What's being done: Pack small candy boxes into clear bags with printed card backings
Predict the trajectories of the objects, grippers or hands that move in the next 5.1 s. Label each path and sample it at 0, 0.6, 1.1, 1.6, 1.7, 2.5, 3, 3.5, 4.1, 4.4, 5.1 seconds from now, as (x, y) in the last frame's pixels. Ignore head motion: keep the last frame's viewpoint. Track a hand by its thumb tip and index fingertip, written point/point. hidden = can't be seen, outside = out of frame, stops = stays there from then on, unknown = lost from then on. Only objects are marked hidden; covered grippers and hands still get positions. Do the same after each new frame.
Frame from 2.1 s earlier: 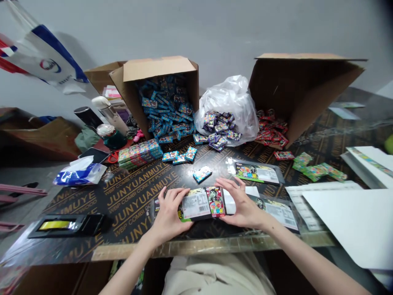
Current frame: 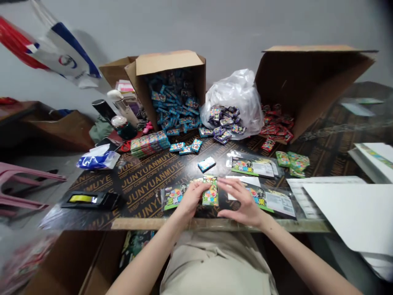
clear bag with printed card backing: (180, 197) (191, 191) (197, 186) (217, 190) (221, 196) (214, 192) (215, 197) (219, 197) stops
green candy box: (210, 191) (222, 179) hidden hidden hidden hidden hidden hidden hidden hidden hidden
left hand: (214, 184)/(215, 192) (196, 203)/(195, 174) (201, 194)/(193, 166) (205, 172)/(208, 175) (204, 172)/(207, 174) (202, 171)/(204, 168) (212, 175)/(211, 175) (211, 180)/(216, 180) (219, 182)/(220, 185) (219, 182)/(220, 184) (216, 182)/(219, 182)
right hand: (220, 213)/(216, 187) (222, 193)/(224, 171) (217, 194)/(223, 169) (231, 169)/(221, 170) (227, 166)/(221, 172) (219, 169)/(219, 166) (224, 175)/(221, 172) (237, 176)/(232, 167) (255, 180)/(255, 179) (254, 180)/(253, 179) (260, 178)/(256, 180)

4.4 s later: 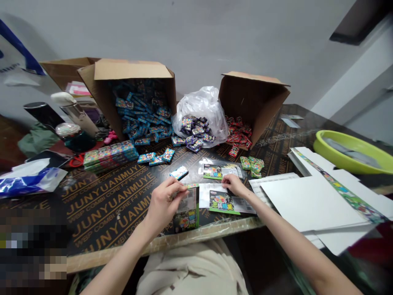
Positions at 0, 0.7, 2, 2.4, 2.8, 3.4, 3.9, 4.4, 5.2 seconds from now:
clear bag with printed card backing: (186, 208) (186, 208) (179, 207) (172, 202) (173, 203) (183, 207) (190, 210) (186, 209) (181, 211)
left hand: (186, 192)/(188, 194) (184, 192)/(187, 192) (171, 186)/(171, 178) (157, 200)/(142, 180) (172, 191)/(170, 179) (177, 190)/(174, 191) (181, 204)/(189, 197) (181, 198)/(188, 196) (173, 197)/(178, 197)
right hand: (224, 185)/(222, 185) (227, 183)/(224, 185) (187, 175)/(189, 169) (184, 197)/(185, 185) (199, 173)/(193, 169) (188, 184)/(188, 183) (202, 199)/(196, 188) (216, 186)/(217, 185) (192, 176)/(197, 179)

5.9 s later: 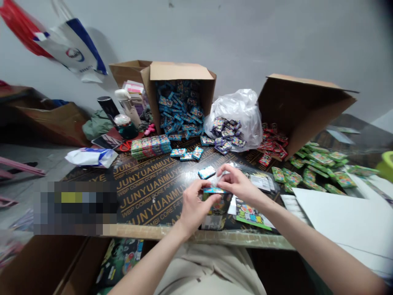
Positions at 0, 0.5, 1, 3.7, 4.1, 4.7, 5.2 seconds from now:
clear bag with printed card backing: (216, 209) (154, 145) (150, 140) stops
pile of green candy boxes: (322, 164) (322, 164) (322, 164) hidden (305, 177) (315, 176) (315, 176)
left hand: (220, 198)/(215, 190) (156, 152)/(160, 143) (206, 156)/(206, 150) (265, 162)/(257, 164) (267, 162)/(259, 165) (231, 182)/(231, 166) (220, 177)/(214, 163)
right hand: (216, 185)/(219, 179) (235, 181)/(232, 177) (321, 176)/(316, 176) unknown

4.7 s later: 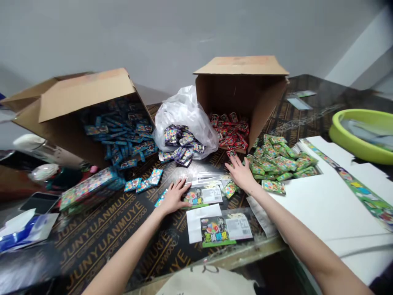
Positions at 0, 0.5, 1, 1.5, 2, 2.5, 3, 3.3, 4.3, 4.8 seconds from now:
clear bag with printed card backing: (203, 195) (203, 195) (198, 195) (143, 275) outside outside outside outside outside outside
blue candy box: (161, 199) (161, 199) (166, 201) (162, 208) (156, 218) stops
left hand: (191, 206)/(190, 184) (178, 204)/(170, 188) (166, 215)/(163, 202) (133, 244)/(170, 221) outside/(167, 275) outside outside outside (141, 283)/(148, 269) outside/(165, 288)
right hand: (231, 172)/(226, 164) (208, 198)/(205, 188) (201, 193)/(202, 181) (166, 237)/(175, 230) outside/(158, 278) outside/(146, 286) outside outside (151, 265)/(156, 251) (154, 257)/(169, 227)

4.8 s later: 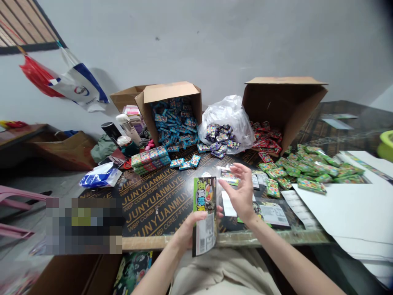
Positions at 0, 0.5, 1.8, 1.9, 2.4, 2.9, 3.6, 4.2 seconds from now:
clear bag with printed card backing: (204, 215) (207, 222) (212, 199) (210, 201) (212, 211) (215, 214) (219, 214) (181, 204)
left hand: (207, 216)/(221, 213) (216, 222)/(219, 210) (209, 204)/(209, 197) (207, 198)/(206, 190) (207, 194)/(211, 191) (210, 199)/(209, 199) (210, 211)/(213, 205) (158, 201)/(156, 202)
right hand: (222, 181)/(232, 166) (218, 204)/(210, 186) (218, 191)/(217, 189) (218, 189)/(217, 186) (220, 191)/(217, 188) (222, 196)/(219, 195) (228, 204)/(222, 201) (205, 187)/(205, 177)

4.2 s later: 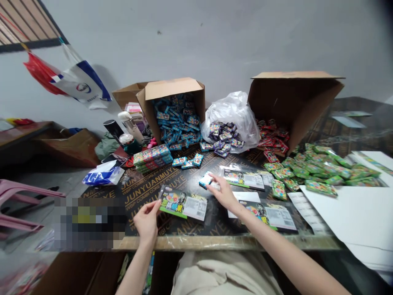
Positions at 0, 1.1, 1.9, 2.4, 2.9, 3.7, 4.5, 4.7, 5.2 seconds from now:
clear bag with printed card backing: (183, 204) (184, 208) (193, 199) (195, 201) (183, 203) (198, 204) (200, 204) (200, 201) (191, 204)
blue candy box: (206, 181) (216, 200) hidden hidden hidden hidden hidden hidden hidden
purple candy box: hidden hidden hidden (212, 153) (215, 187) (224, 196) hidden hidden hidden
red candy box: (271, 157) (271, 157) (271, 157) (271, 157) (271, 157) (271, 157) (270, 152) (259, 149) (222, 204)
left hand: (160, 201)/(158, 202) (191, 223)/(197, 194) (199, 211)/(195, 182) (200, 215)/(199, 188) (213, 192)/(211, 184) (204, 218)/(202, 189) (206, 212)/(206, 190) (211, 209)/(208, 187) (225, 195)/(213, 179)
right hand: (208, 187)/(208, 177) (221, 211)/(217, 189) (217, 181)/(217, 170) (212, 159)/(215, 144) (219, 190)/(212, 184) (227, 208)/(225, 186) (266, 154)/(278, 145) (259, 156)/(264, 145) (229, 220)/(226, 186)

